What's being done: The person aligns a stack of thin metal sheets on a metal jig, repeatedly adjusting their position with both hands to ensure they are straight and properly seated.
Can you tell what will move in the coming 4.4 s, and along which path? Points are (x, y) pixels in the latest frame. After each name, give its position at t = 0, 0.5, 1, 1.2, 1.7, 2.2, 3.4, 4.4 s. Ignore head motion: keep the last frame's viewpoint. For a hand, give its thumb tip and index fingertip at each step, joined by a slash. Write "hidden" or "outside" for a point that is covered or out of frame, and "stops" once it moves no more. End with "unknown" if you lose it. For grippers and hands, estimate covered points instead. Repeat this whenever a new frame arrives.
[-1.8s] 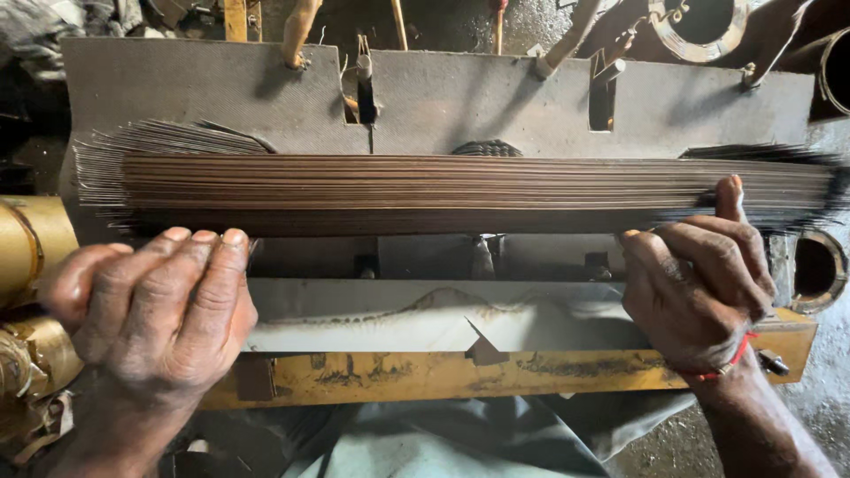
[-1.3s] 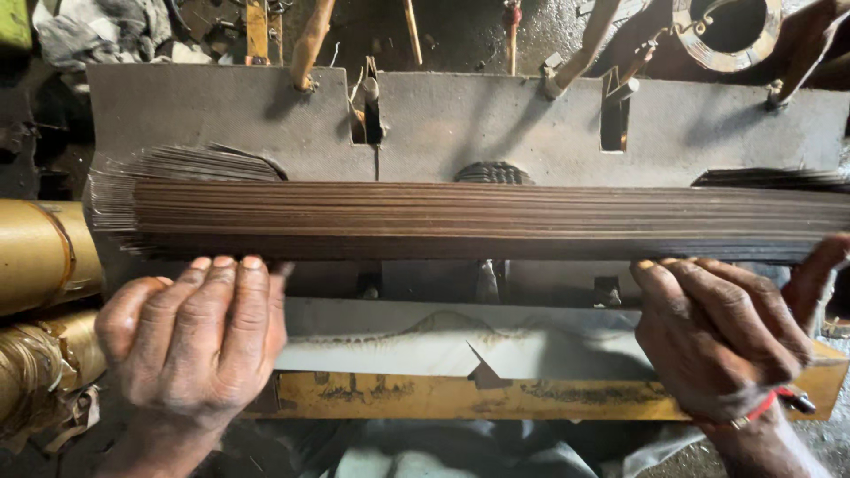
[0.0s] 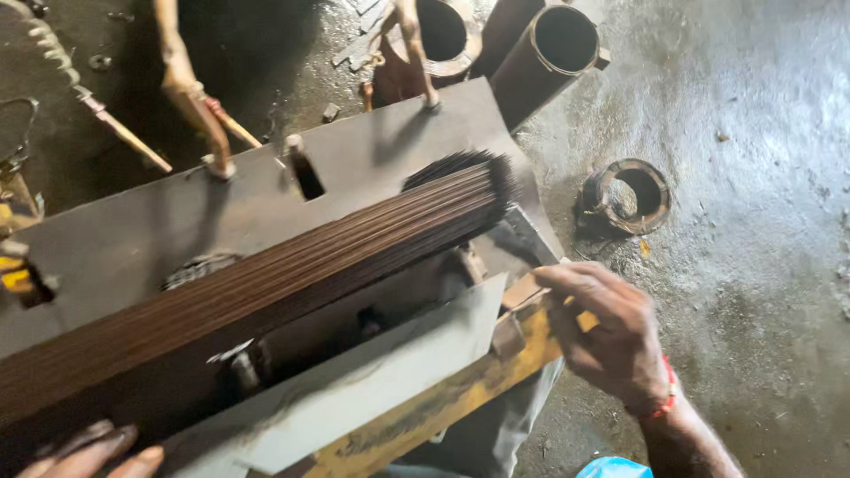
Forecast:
thin grey metal sheet with wavy stain: (266, 418) (352, 388) (308, 399) (298, 394) (318, 376) (414, 337) (357, 306) (384, 319)
right hand: (552, 298)/(541, 272) (522, 296)/(510, 269) (522, 321)/(511, 265) (530, 310)/(513, 261) (539, 279)/(523, 251) (555, 268)/(555, 240) (506, 271)/(509, 234) (507, 301)/(497, 247)

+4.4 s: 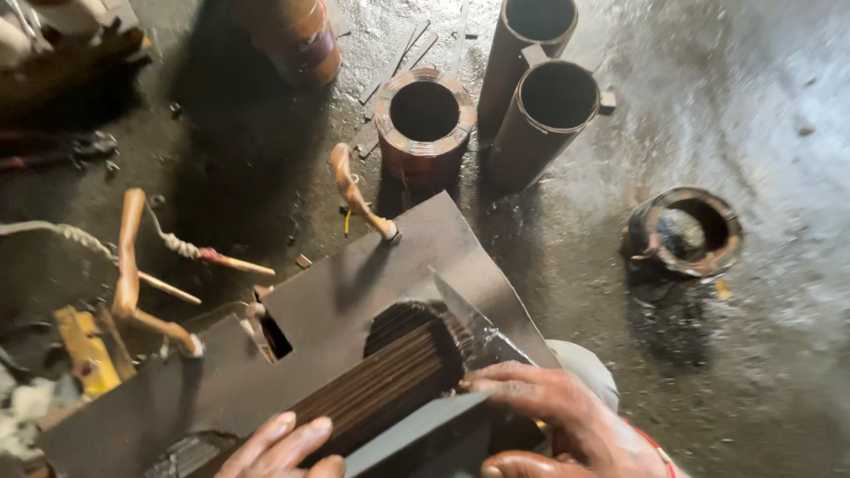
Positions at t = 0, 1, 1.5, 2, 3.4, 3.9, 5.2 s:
thin grey metal sheet with wavy stain: (398, 441) (385, 447) (388, 436) (401, 418) outside outside outside
left hand: (328, 465)/(338, 454) (306, 466)/(303, 450) (319, 464)/(308, 446) (345, 457)/(331, 441) outside outside outside
right hand: (498, 463)/(482, 390) (483, 423)/(448, 391) (478, 446)/(464, 371) (483, 448)/(484, 369) (525, 320)/(523, 322) (526, 337)/(520, 324) (443, 399)/(446, 402)

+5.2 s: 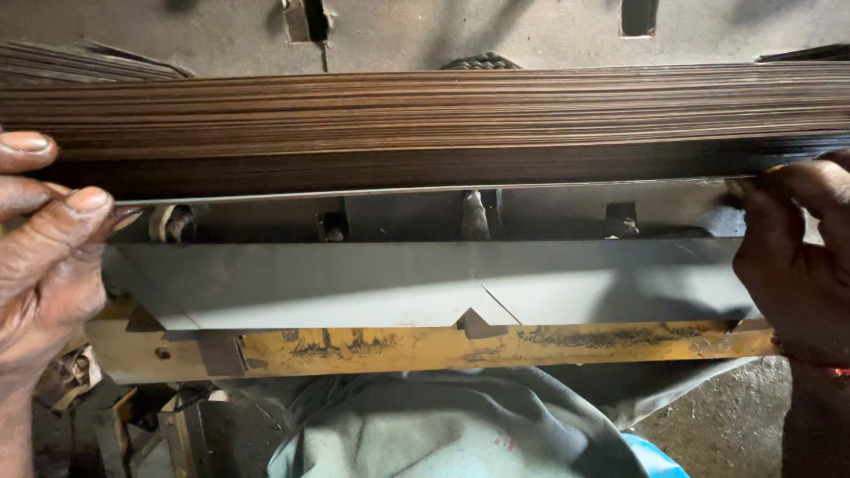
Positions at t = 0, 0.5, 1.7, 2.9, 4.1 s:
thin grey metal sheet with wavy stain: (432, 190) (417, 193) (392, 185) (335, 199) (322, 174)
left hand: (109, 236)/(97, 202) (93, 237)/(86, 213) (87, 213)/(77, 205) (230, 243)/(96, 223) (172, 187)/(85, 180)
right hand: (756, 188)/(753, 193) (751, 189)/(756, 174) (740, 199)/(749, 186) (410, 179)/(405, 191) (415, 173)/(407, 170)

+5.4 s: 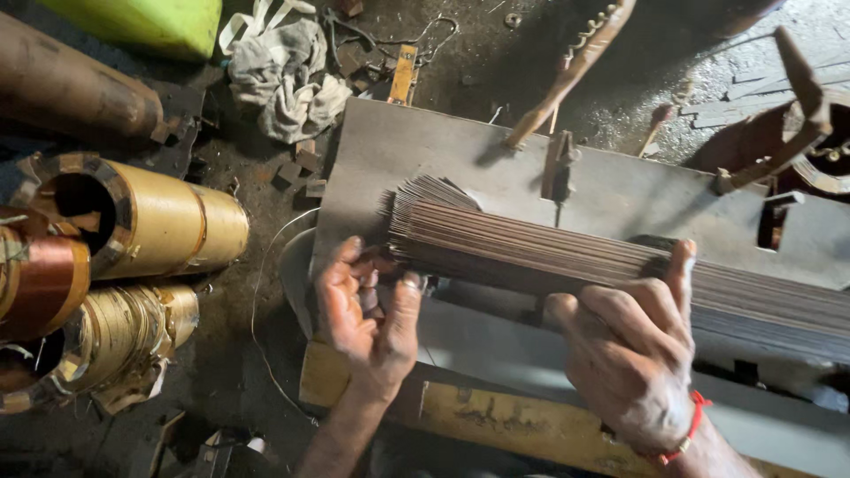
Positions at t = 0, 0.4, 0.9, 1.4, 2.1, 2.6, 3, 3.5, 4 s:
thin grey metal sheet with wavy stain: (584, 295) (608, 306) (643, 321) (635, 315) hidden hidden hidden hidden hidden
left hand: (408, 283)/(357, 246) (403, 277)/(344, 246) (379, 293)/(335, 273) (355, 322)/(309, 312) (445, 336)/(493, 320) (450, 343)/(477, 331) (473, 328)/(489, 320) (473, 323)/(505, 309) (489, 309)/(496, 310)
right hand: (583, 315)/(552, 299) (659, 342)/(645, 327) (750, 367)/(739, 354) (833, 386)/(827, 376) (798, 432)/(798, 408) (811, 425)/(827, 421) (834, 414)/(833, 407) (777, 379)/(766, 366) (780, 372)/(756, 369)

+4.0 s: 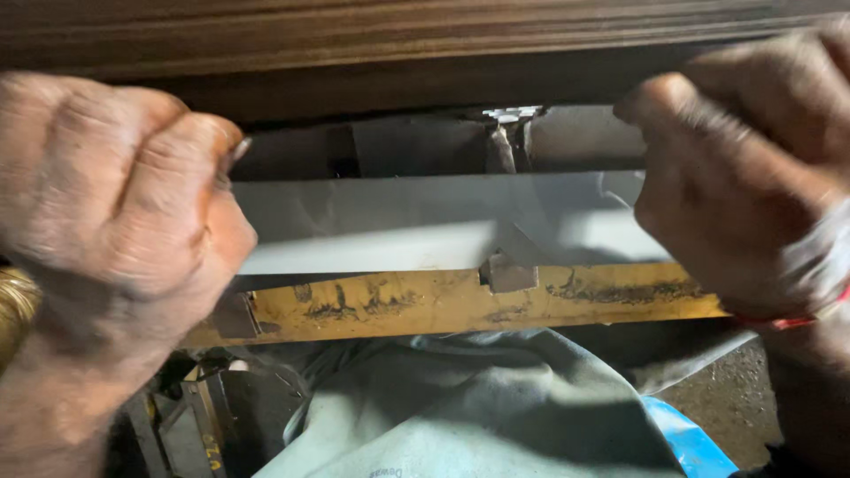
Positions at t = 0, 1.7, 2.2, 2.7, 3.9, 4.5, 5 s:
thin grey metal sheet with V-notch: (485, 219) (485, 219) (485, 219) (485, 219) (485, 219) (487, 185) (489, 188)
left hand: (225, 147)/(218, 141) (219, 191)/(219, 173) (200, 192)/(200, 196) (194, 140)/(216, 99) (234, 124)/(223, 113) (428, 256)/(418, 153) (472, 240)/(431, 146)
right hand: (674, 104)/(637, 111) (761, 151)/(749, 133) (763, 166)/(748, 143) (794, 139)/(783, 122) (818, 76)/outside (552, 254)/(570, 153) (559, 250)/(563, 170)

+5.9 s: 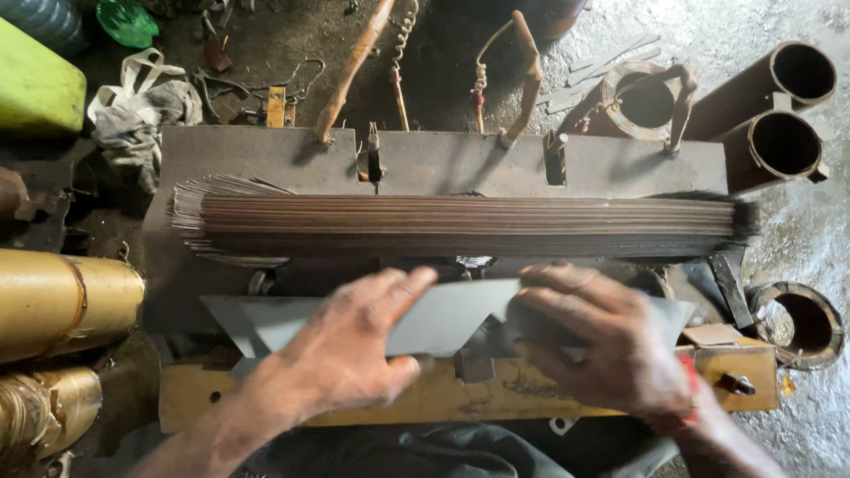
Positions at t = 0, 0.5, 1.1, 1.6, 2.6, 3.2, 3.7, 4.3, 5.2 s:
thin grey metal sheet with V-notch: (471, 313) (466, 322) (479, 314) (463, 326) (370, 288) (332, 247) (343, 244) (433, 270) (386, 254)
left hand: (415, 361)/(426, 264) (454, 387)/(444, 287) (465, 342)/(461, 270) (430, 368)/(429, 283) (245, 311)/(217, 285) (257, 318)/(174, 264) (225, 293)/(152, 252) (194, 266)/(193, 243) (201, 269)/(203, 250)
right hand: (522, 345)/(525, 298) (508, 364)/(502, 309) (508, 368)/(503, 287) (502, 364)/(505, 273) (367, 319)/(358, 293) (303, 252)/(295, 247) (264, 253)/(249, 241) (431, 286)/(407, 259) (396, 268)/(398, 260)

